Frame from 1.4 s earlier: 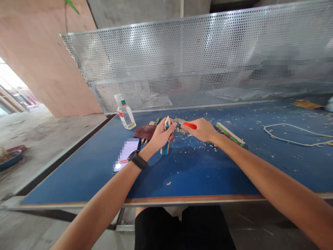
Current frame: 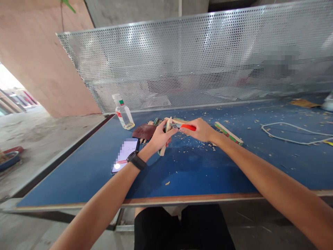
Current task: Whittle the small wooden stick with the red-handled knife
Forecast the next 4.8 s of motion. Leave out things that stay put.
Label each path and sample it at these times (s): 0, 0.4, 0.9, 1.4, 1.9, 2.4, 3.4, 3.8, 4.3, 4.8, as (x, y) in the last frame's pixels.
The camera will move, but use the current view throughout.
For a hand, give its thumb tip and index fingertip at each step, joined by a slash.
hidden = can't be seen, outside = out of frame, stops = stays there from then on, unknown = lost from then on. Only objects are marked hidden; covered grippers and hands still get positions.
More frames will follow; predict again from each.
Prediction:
left hand: (180, 128)/(175, 126) (181, 126)/(175, 128) (181, 126)/(173, 129) (177, 123)/(171, 129) (178, 125)/(172, 130) (176, 124)/(172, 128) (178, 127)/(172, 129) stops
right hand: (179, 129)/(189, 135) (179, 131)/(191, 135) (178, 130)/(189, 135) (177, 129)/(181, 130) (176, 132)/(187, 137) (176, 131)/(184, 133) (177, 131)/(187, 135) stops

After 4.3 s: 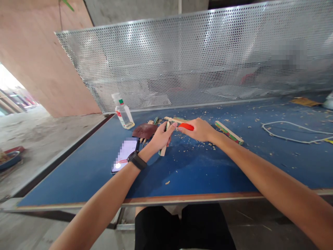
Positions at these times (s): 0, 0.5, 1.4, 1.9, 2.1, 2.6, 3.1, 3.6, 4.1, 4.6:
right hand: (178, 129)/(186, 133) (177, 130)/(186, 134) (178, 130)/(187, 134) (177, 131)/(187, 136) (176, 131)/(186, 136) (175, 131)/(187, 136) (175, 130)/(181, 135) (177, 131)/(189, 137) (178, 127)/(180, 127) (177, 131)/(182, 136)

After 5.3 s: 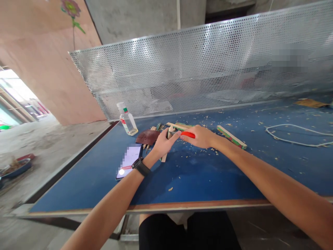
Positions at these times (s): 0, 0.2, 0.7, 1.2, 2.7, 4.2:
right hand: (179, 138)/(190, 142) (179, 136)/(187, 140) (179, 132)/(182, 133) (180, 137)/(191, 142) (177, 139)/(184, 144) (178, 138)/(183, 142)

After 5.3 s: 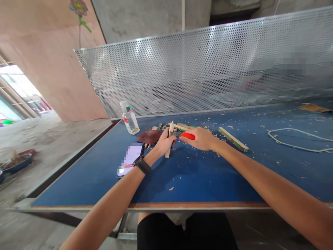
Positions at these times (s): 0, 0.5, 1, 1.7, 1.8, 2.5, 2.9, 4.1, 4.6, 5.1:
red-handled knife: (186, 135) (185, 134) (186, 130) (182, 132) (187, 127) (187, 132) (186, 132) (186, 131) (189, 131) (189, 133)
left hand: (176, 138)/(175, 133) (178, 131)/(172, 133) (178, 128)/(171, 133) (178, 128)/(171, 134) (178, 128)/(172, 134) (174, 131)/(172, 134) (176, 133)/(172, 137) (181, 130)/(173, 136) (183, 130)/(172, 138) (185, 131)/(177, 136)
right hand: (180, 138)/(185, 141) (180, 137)/(185, 139) (180, 132)/(184, 132) (178, 134)/(183, 131) (181, 129)/(188, 132) (180, 134)/(180, 133) (179, 135)/(183, 134) (180, 134)/(185, 133) (181, 134)/(184, 137) (181, 137)/(191, 142)

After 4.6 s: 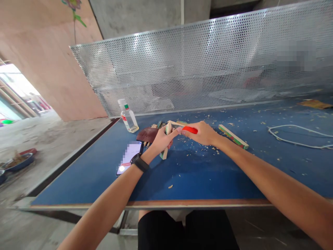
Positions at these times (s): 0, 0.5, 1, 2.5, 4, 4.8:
left hand: (183, 128)/(171, 136) (184, 129)/(176, 134) (181, 126)/(173, 134) (184, 130)/(178, 134) (180, 127)/(172, 136) (183, 129)/(174, 137)
right hand: (180, 132)/(183, 135) (180, 135)/(190, 140) (180, 133)/(185, 134) (179, 135)/(184, 138) (179, 133)/(184, 136) (178, 136)/(185, 140)

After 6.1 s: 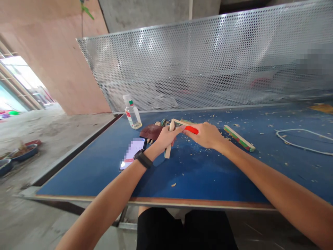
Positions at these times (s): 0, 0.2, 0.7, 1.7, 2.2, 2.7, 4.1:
left hand: (185, 126)/(177, 135) (187, 127)/(179, 136) (186, 125)/(178, 136) (177, 121)/(176, 130) (179, 122)/(177, 130) stops

